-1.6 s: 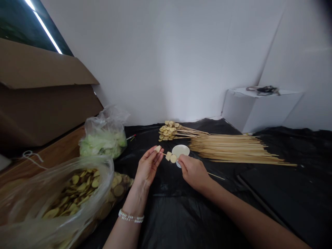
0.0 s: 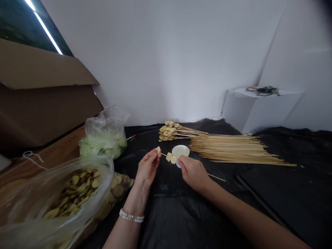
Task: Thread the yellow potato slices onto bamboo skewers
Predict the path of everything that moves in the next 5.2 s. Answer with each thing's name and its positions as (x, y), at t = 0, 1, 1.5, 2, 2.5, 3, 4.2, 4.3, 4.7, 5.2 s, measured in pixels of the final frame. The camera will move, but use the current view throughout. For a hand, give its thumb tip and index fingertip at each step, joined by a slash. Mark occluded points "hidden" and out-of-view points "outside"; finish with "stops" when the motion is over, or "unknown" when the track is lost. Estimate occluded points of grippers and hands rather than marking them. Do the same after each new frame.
bamboo skewer with potato slices: (191, 166) (190, 166) (190, 166) (192, 167) (191, 167) (190, 167) (188, 168) (188, 168) (189, 168) (194, 155)
small yellow potato slice: (169, 157) (167, 157) (167, 157) (168, 156) (168, 156) (168, 157) (167, 156) (168, 156) (168, 156) (180, 144)
angular yellow potato slice: (158, 149) (156, 149) (157, 149) (159, 150) (159, 149) (160, 149) (163, 151) (164, 151) (164, 152) (176, 140)
left hand: (158, 152)/(157, 149) (157, 152)/(156, 150) (159, 151)/(157, 150) (161, 152)/(159, 151) (161, 152)/(160, 151) (162, 153)/(160, 151) (165, 153)/(165, 150) (165, 153)/(166, 150) (165, 153)/(166, 151) (173, 157)/(175, 152)
right hand: (180, 162)/(179, 166) (180, 163)/(179, 167) (180, 162)/(180, 167) (180, 163)/(180, 167) (180, 163)/(180, 167) (180, 164)/(179, 169) (179, 163)/(179, 170) (179, 163)/(179, 169) (179, 162)/(178, 167) (186, 150)/(185, 151)

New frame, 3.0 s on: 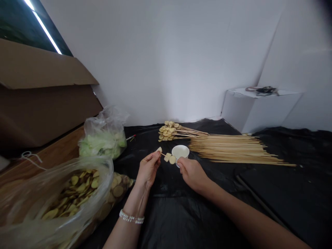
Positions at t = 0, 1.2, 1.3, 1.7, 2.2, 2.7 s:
bamboo skewer with potato slices: (189, 167) (188, 168) (188, 168) (189, 168) (194, 155) (192, 157)
small yellow potato slice: (168, 157) (167, 156) (167, 156) (168, 157) (180, 144) (176, 145)
angular yellow potato slice: (159, 149) (163, 151) (164, 151) (164, 152) (176, 140) (171, 141)
left hand: (162, 153)/(160, 151) (165, 153)/(165, 151) (165, 153)/(166, 150) (165, 153)/(166, 151) (173, 157)/(174, 152) (174, 159)/(175, 156)
right hand: (180, 164)/(179, 169) (178, 164)/(179, 170) (179, 163)/(179, 170) (179, 162)/(178, 168) (186, 151)/(185, 151) (186, 155)/(183, 152)

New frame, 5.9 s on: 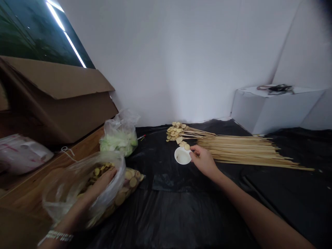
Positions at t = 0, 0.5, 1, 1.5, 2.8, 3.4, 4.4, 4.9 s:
bamboo skewer with potato slices: (196, 154) (196, 154) (196, 155) (196, 154) (201, 161) (202, 160) (201, 160) (195, 161)
small yellow potato slice: (183, 144) (183, 144) (183, 144) (185, 143) (191, 140) (193, 138) (191, 137) (181, 143)
angular yellow potato slice: (179, 140) (179, 140) (179, 140) (182, 139) (189, 135) (191, 132) (189, 133) (178, 138)
handful of potato slices: hidden (103, 172) (126, 148) (175, 142) (183, 147) (183, 148) (182, 158) (182, 158)
right hand: (191, 153)/(189, 151) (192, 153)/(188, 151) (189, 154)/(187, 151) (189, 153)/(189, 148) (189, 149)/(191, 151) (190, 148)/(192, 148) (188, 149)/(190, 151) (185, 151)/(182, 157)

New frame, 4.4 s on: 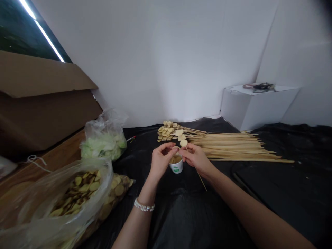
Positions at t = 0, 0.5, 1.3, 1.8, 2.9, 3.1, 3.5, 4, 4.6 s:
bamboo skewer with potato slices: (192, 160) (185, 163) (181, 167) (181, 166) (181, 163) (181, 162) (184, 139) (189, 143) (182, 130)
small yellow potato slice: (182, 138) (172, 144) (167, 154) (167, 153) (169, 150) (169, 149) hidden hidden hidden
angular yellow potato slice: (179, 133) (168, 139) (162, 150) (162, 150) (165, 146) (165, 145) hidden hidden hidden
left hand: (177, 148)/(176, 145) (158, 143)/(158, 141) (156, 142)/(158, 141) (157, 142)/(158, 141) (158, 140)/(163, 141) (164, 144)/(163, 147) (166, 143)/(166, 139) (182, 166)/(176, 148) (183, 162)/(173, 148)
right hand: (179, 150)/(181, 152) (176, 153)/(173, 159) (173, 161)/(170, 168) (173, 161)/(170, 168) (174, 159)/(173, 167) (175, 158)/(173, 165) (187, 143)/(187, 144) (188, 141)/(188, 144) (181, 128)/(180, 128)

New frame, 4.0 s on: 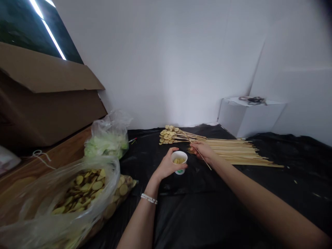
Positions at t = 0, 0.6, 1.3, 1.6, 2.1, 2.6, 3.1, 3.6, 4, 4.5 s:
bamboo skewer with potato slices: (193, 145) (185, 134) (185, 130) stops
left hand: (187, 167)/(180, 150) (187, 163)/(177, 149) (186, 164)/(178, 149) (185, 165)/(176, 147) (175, 150)/(173, 144) stops
right hand: (191, 144)/(191, 147) (183, 132)/(182, 132) (198, 133)/(195, 134) (217, 145)/(214, 147) (223, 157)/(219, 159) (222, 156)/(220, 159) (220, 156)/(219, 158) (218, 156)/(217, 157) (219, 152)/(218, 154) (218, 150)/(218, 152)

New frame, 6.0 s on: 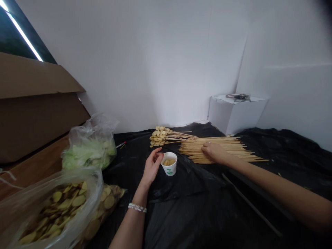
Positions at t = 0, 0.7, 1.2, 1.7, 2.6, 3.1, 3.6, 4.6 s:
white paper cup: (169, 164) (169, 164) (169, 164) (169, 164) (167, 166) (167, 167) (165, 167) (165, 158)
handful of potato slices: (169, 162) (169, 162) (169, 162) (169, 162) (167, 165) (167, 166) (164, 167) (165, 158)
bare bamboo skewer: hidden (209, 153) (200, 162) (194, 164) (190, 165) stops
left hand: (163, 154)/(162, 149) (163, 155)/(163, 150) (164, 160)/(167, 156) (164, 165)/(170, 160) (167, 168)/(168, 163) (163, 165)/(167, 163) unknown
right hand: (206, 151)/(205, 153) (192, 149)/(185, 148) (173, 152)/(176, 157) (174, 157)/(175, 163) (172, 158)/(174, 162) (173, 158)/(174, 161) (171, 159)/(173, 163) (173, 159)/(174, 165)

